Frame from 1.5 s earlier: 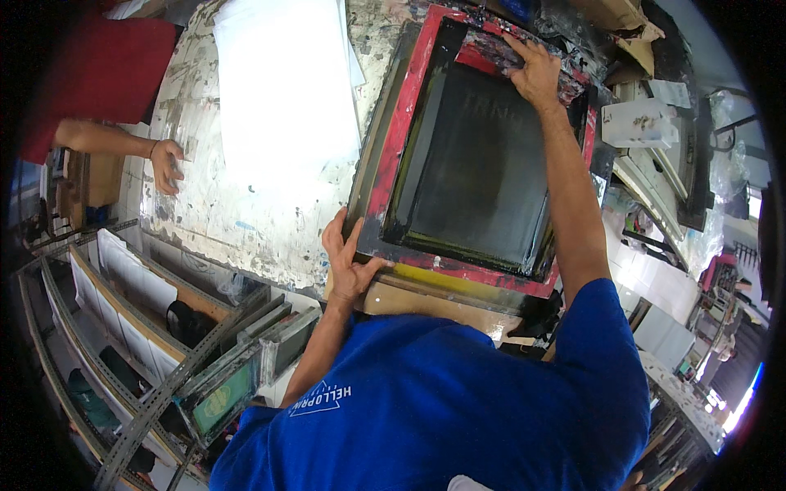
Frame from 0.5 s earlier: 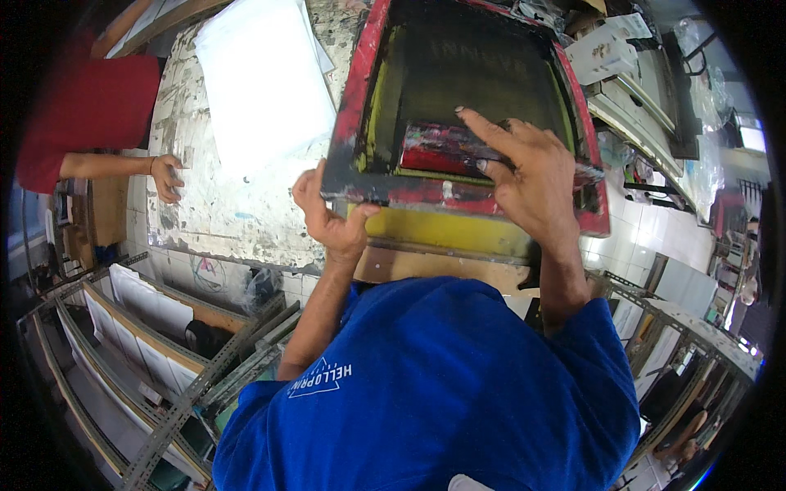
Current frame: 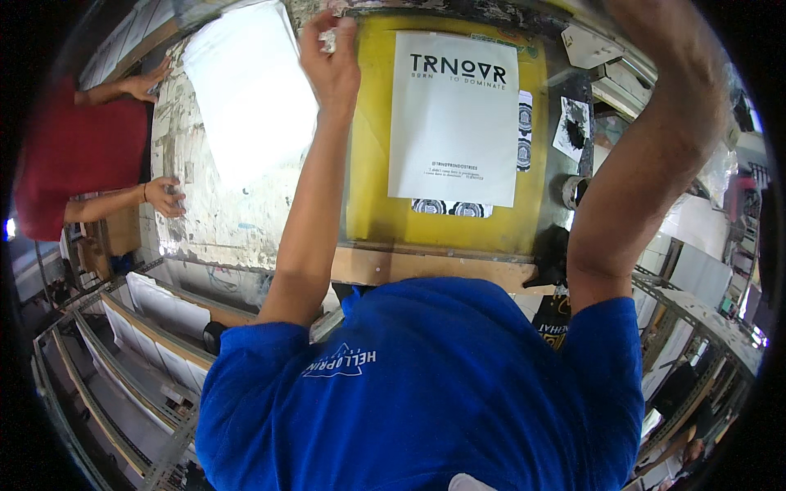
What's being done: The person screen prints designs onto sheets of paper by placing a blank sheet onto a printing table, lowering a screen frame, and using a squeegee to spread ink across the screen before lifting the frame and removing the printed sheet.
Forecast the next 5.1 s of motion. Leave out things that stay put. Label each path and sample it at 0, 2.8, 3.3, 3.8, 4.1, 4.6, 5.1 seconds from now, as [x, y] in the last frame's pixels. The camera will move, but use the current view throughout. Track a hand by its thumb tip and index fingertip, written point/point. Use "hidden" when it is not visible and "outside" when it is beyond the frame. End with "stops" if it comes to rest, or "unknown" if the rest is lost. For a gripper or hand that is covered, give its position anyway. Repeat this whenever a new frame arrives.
red screen printing frame: hidden hidden hidden hidden [459, 53] [449, 106] [442, 106]
ink-stained red squeegee: hidden hidden hidden hidden [472, 27] [458, 190] [458, 82]
white paper sheet: hidden [446, 105] [456, 118] [453, 118] [449, 157] hidden hidden
left hand: [346, 24]/[329, 15] [471, 166]/[477, 133] [481, 183]/[488, 149] [486, 177]/[490, 138] [392, 169]/[312, 93] [381, 222]/[345, 185] [380, 228]/[348, 194]

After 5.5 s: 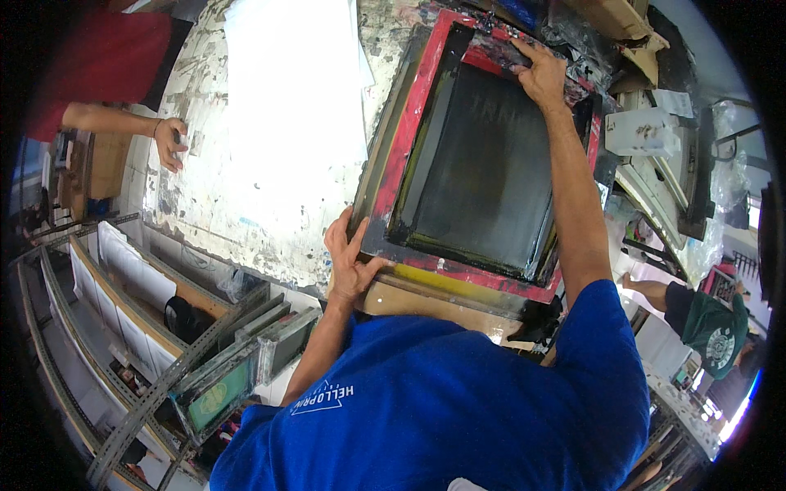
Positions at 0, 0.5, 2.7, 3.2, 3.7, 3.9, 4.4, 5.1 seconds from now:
red screen printing frame: [489, 160] [496, 168] hidden hidden [692, 170] [672, 164] [607, 172] [534, 184]
ink-stained red squeegee: [522, 64] [538, 91] hidden hidden hidden hidden hidden [526, 238]
white paper sheet: hidden hidden [266, 148] [236, 161] [236, 161] [236, 161] [236, 161] hidden
white paper sheet: hidden hidden hidden [299, 94] [396, 137] [466, 141] [488, 170] hidden
left hand: [389, 260]/[369, 219] [391, 258]/[362, 216] [180, 172]/[180, 169] [355, 147]/[348, 141] [429, 198]/[425, 159] [480, 216]/[493, 180] [494, 247]/[512, 213] [406, 237]/[359, 169]
right hand: [514, 68]/[510, 38] [539, 88]/[544, 54] unknown

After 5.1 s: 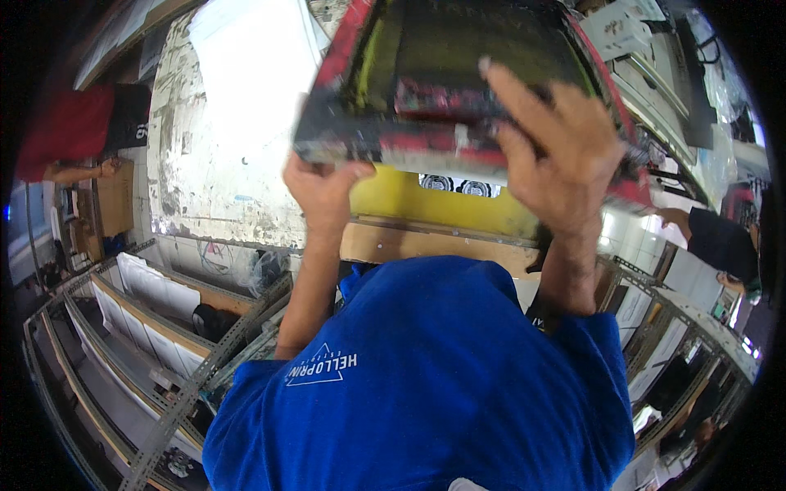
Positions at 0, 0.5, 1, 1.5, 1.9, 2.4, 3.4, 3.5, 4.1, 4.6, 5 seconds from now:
red screen printing frame: [473, 61] [462, 90] [457, 88] [453, 90] [457, 91] [481, 58] hidden hidden outside outside outside
ink-stained red squeegee: [473, 104] [465, 152] [473, 25] outside [496, 22] [468, 121] hidden hidden hidden hidden hidden
white paper sheet: hidden hidden hidden hidden hidden hidden [439, 77] [425, 75] [237, 135] [212, 152] [212, 152]
left hand: [370, 155]/[317, 110] [382, 199]/[351, 165] [382, 205]/[351, 168] [385, 207]/[350, 169] [382, 205]/[344, 169] [356, 164]/[290, 128] [326, 32]/[322, 32] [310, 39]/[307, 38] [174, 191]/[172, 193] [324, 98]/[317, 89] [320, 89]/[315, 88]
right hand: [502, 122]/[482, 68] [455, 163]/[441, 120] [465, 31]/outside outside [497, 19]/outside [486, 141]/[455, 74] unknown

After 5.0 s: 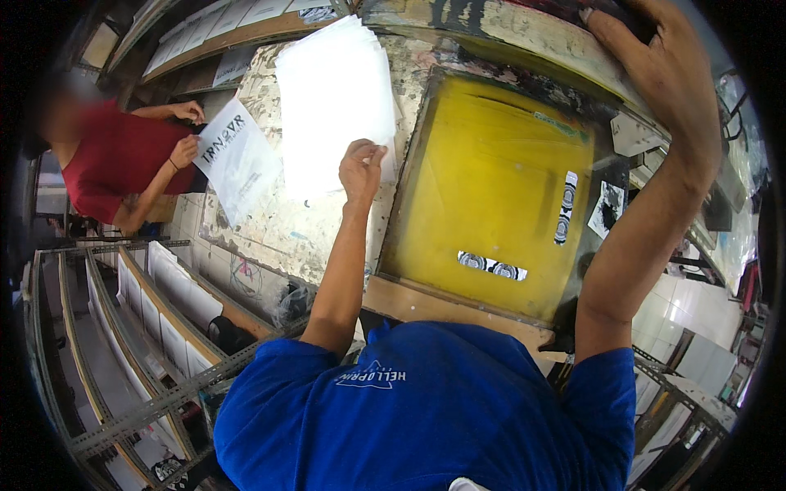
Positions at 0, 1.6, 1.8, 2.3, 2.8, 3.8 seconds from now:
red screen printing frame: [547, 34] hidden [539, 138] [509, 179] [507, 176] [506, 184]
ink-stained red squeegee: hidden hidden [543, 117] [501, 250] [525, 148] [538, 130]
white paper sheet: [336, 110] [514, 190] [510, 211] hidden hidden hidden
left hand: [390, 155]/[385, 152] [523, 258]/[538, 232] [465, 208]/[414, 141] [423, 265]/[403, 225] [422, 271]/[405, 232] [424, 270]/[394, 232]
right hand: [596, 20]/outside [594, 47]/[583, 7] [568, 132]/[567, 72] [493, 254]/[484, 214] [519, 153]/[511, 118] [542, 127]/[544, 89]

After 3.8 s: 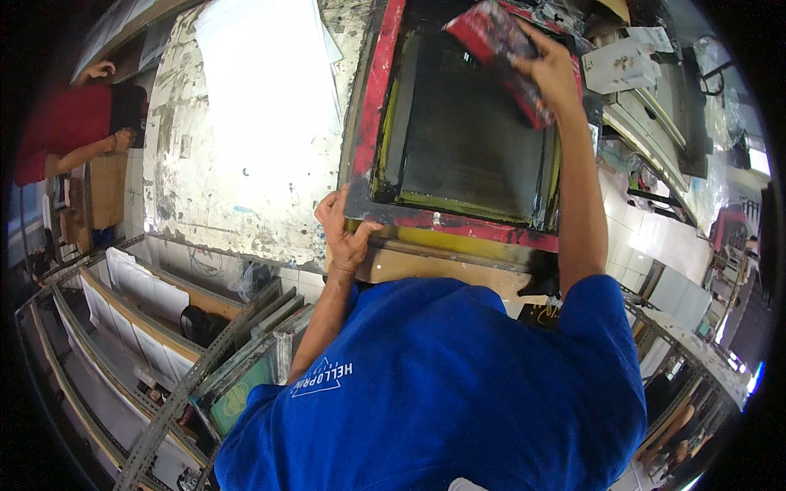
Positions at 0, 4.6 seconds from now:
red screen printing frame: [469, 120] [545, 55]
left hand: [385, 224]/[346, 186] [469, 154]/[406, 70]
right hand: [510, 59]/[513, 18] [599, 36]/outside

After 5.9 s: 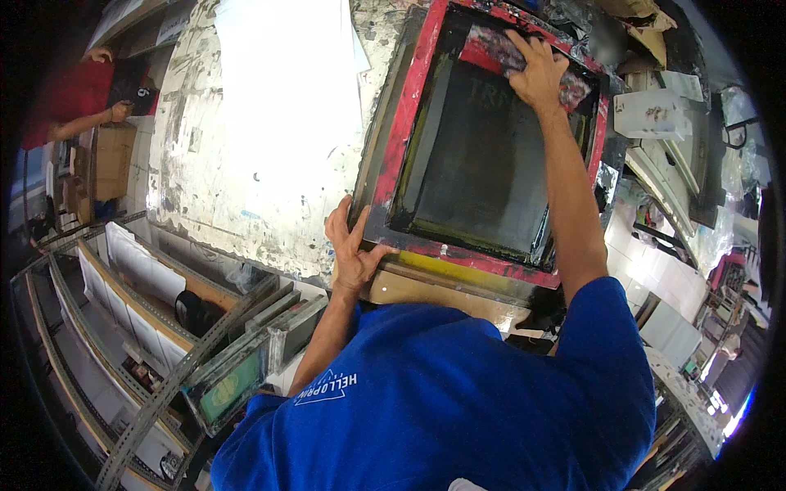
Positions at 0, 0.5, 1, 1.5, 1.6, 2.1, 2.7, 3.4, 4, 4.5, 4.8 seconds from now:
red screen printing frame: [489, 145] [489, 143] [506, 148] [623, 132] [624, 140] [621, 155] [589, 151] [501, 148] stops
ink-stained red squeegee: [524, 68] [523, 30] [558, 42] stops
white paper sheet: [502, 167] [502, 167] [502, 167] [502, 167] [501, 162] [510, 178] [304, 146] [88, 146] stops
small black inky rag: [602, 196] [602, 196] [602, 196] [602, 196] [602, 196] hidden hidden hidden [603, 206] [476, 201] [506, 215]
left hand: [396, 250]/[370, 208] [396, 251]/[365, 208] [398, 242]/[352, 198] [434, 154]/[411, 133] [433, 167]/[417, 153] [436, 163]/[427, 144] [236, 149]/[225, 134] [373, 233]/[347, 192] [394, 242]/[355, 192] [390, 237]/[360, 193] [395, 240]/[362, 195]
right hand: [512, 72]/[508, 32] [516, 26]/outside [539, 263]/[537, 199] [679, 233]/[717, 188] [677, 233]/[715, 188] [674, 239]/[711, 191] [639, 244]/[681, 207] [607, 222]/[623, 204] [600, 207]/[604, 194] [472, 206]/[472, 195] [501, 213]/[505, 205]

